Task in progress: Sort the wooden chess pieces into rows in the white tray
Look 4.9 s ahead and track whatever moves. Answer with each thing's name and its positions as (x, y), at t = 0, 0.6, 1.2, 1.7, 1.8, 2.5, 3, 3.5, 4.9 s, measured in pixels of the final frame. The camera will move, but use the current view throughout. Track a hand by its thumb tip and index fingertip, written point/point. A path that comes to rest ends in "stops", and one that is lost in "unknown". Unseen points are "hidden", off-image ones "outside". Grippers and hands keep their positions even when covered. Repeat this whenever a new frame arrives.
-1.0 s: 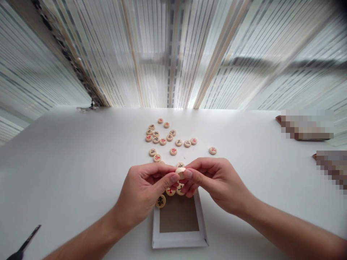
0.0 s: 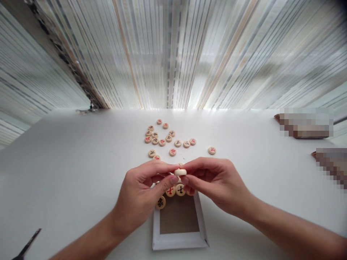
wooden chess piece with red horse character: (181, 173) (182, 174) (181, 174) (183, 180) (183, 180) (181, 177) (180, 175) (184, 181) (183, 179)
left hand: (178, 178)/(183, 168) (181, 181)/(182, 170) (179, 181)/(181, 170) (185, 181)/(189, 172) (187, 185)/(189, 173) (185, 184)/(185, 169) (186, 178)/(187, 176) (184, 189)/(189, 175) (185, 186)/(187, 175)
right hand: (180, 190)/(177, 171) (181, 192)/(180, 171) (181, 191)/(179, 174) (179, 190)/(179, 179) (180, 190)/(180, 181) (182, 184)/(183, 182) (181, 188)/(182, 172) (183, 190)/(183, 179) (183, 188)/(181, 184)

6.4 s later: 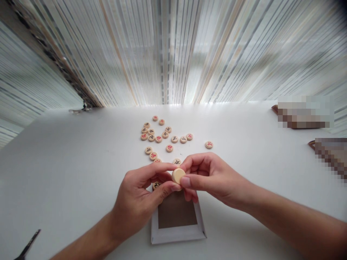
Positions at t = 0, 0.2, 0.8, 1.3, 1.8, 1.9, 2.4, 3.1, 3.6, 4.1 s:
wooden chess piece with red horse character: (178, 176) (176, 171) (177, 173) (177, 173) (174, 174) (176, 176) (173, 209) (169, 200) stops
left hand: (180, 182)/(183, 172) (178, 178)/(178, 171) (176, 175)/(175, 185) (174, 177)/(180, 176) (173, 173)/(173, 182) (175, 175)/(174, 184) (158, 158)/(165, 170) (161, 160)/(166, 174) (162, 160)/(167, 173) (159, 159)/(164, 171)
right hand: (178, 188)/(179, 182) (180, 169)/(176, 164) (178, 184)/(174, 172) (184, 180)/(187, 182) (178, 184)/(174, 173) (178, 182)/(175, 176) (178, 207)/(179, 215) (172, 204)/(172, 208) (172, 203)/(170, 205) (180, 186)/(180, 189)

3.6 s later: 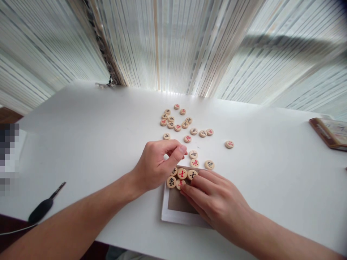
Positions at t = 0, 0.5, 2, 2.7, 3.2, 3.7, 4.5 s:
wooden chess piece with red horse character: (183, 111) (183, 111) (183, 111) (183, 111) (183, 111) (183, 111) (199, 147)
left hand: (185, 145)/(185, 160) (181, 143)/(183, 157) (163, 134)/(165, 134) (163, 132)/(165, 132) (167, 130)/(166, 130) (180, 110)/(180, 108) (207, 150)/(205, 143)
right hand: (185, 188)/(181, 190) (200, 174)/(198, 177) (222, 133)/(220, 135) (220, 132)/(218, 134) (216, 138)/(212, 133) (213, 142)/(207, 136) (206, 149)/(201, 158)

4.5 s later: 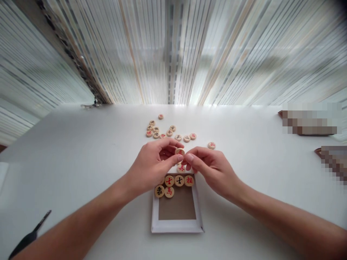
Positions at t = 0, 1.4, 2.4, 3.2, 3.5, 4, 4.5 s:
wooden chess piece with red horse character: (179, 154) (168, 149) (175, 158) (180, 162) (181, 162) (181, 164) (182, 161)
left hand: (187, 156)/(185, 149) (170, 145)/(170, 146) (177, 155)/(179, 152) (183, 161)/(186, 155) (184, 165)/(186, 157) (183, 164)/(188, 157) (187, 168)/(189, 150)
right hand: (184, 155)/(184, 164) (174, 183)/(167, 184) (180, 165)/(177, 160) (178, 167)/(182, 166) (178, 168)/(177, 163) (180, 164)/(176, 164) (180, 166)/(174, 154)

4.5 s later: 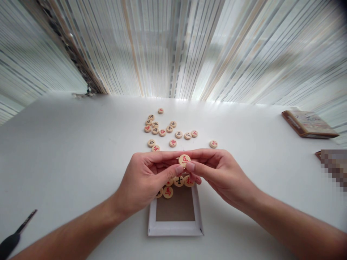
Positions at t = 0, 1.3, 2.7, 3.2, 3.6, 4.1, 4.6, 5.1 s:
wooden chess piece with red horse character: (184, 161) (187, 164) (185, 168) (187, 164) (184, 160) (185, 160) (186, 165) (190, 170)
left hand: (190, 169)/(193, 150) (184, 171)/(188, 156) (185, 175)/(193, 161) (184, 171)/(190, 159) (180, 167)/(184, 158) (184, 169)/(185, 156) (184, 172)/(186, 156) (187, 176)/(190, 165)
right hand: (182, 167)/(175, 153) (181, 177)/(172, 161) (181, 171)/(173, 177) (185, 171)/(175, 167) (187, 167)/(182, 158) (183, 175)/(177, 153) (188, 156)/(185, 180) (181, 191)/(186, 176)

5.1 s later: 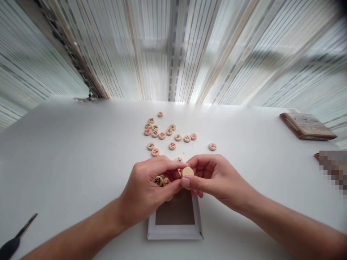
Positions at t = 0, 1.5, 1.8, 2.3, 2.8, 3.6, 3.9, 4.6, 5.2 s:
wooden chess piece with red horse character: (188, 173) (186, 174) (185, 172) (181, 168) (183, 171) (182, 181) (168, 205) (165, 198) (165, 197)
left hand: (185, 180)/(188, 169) (183, 181)/(190, 168) (183, 179)/(188, 166) (182, 173)/(185, 157) (185, 174)/(186, 149) (177, 165)/(176, 151) (165, 147)/(167, 146) stops
right hand: (179, 194)/(184, 180) (185, 176)/(181, 180) (185, 175)/(182, 177) (186, 176)/(181, 171) (185, 178)/(179, 168) (185, 185)/(179, 179) (175, 207)/(167, 206) stops

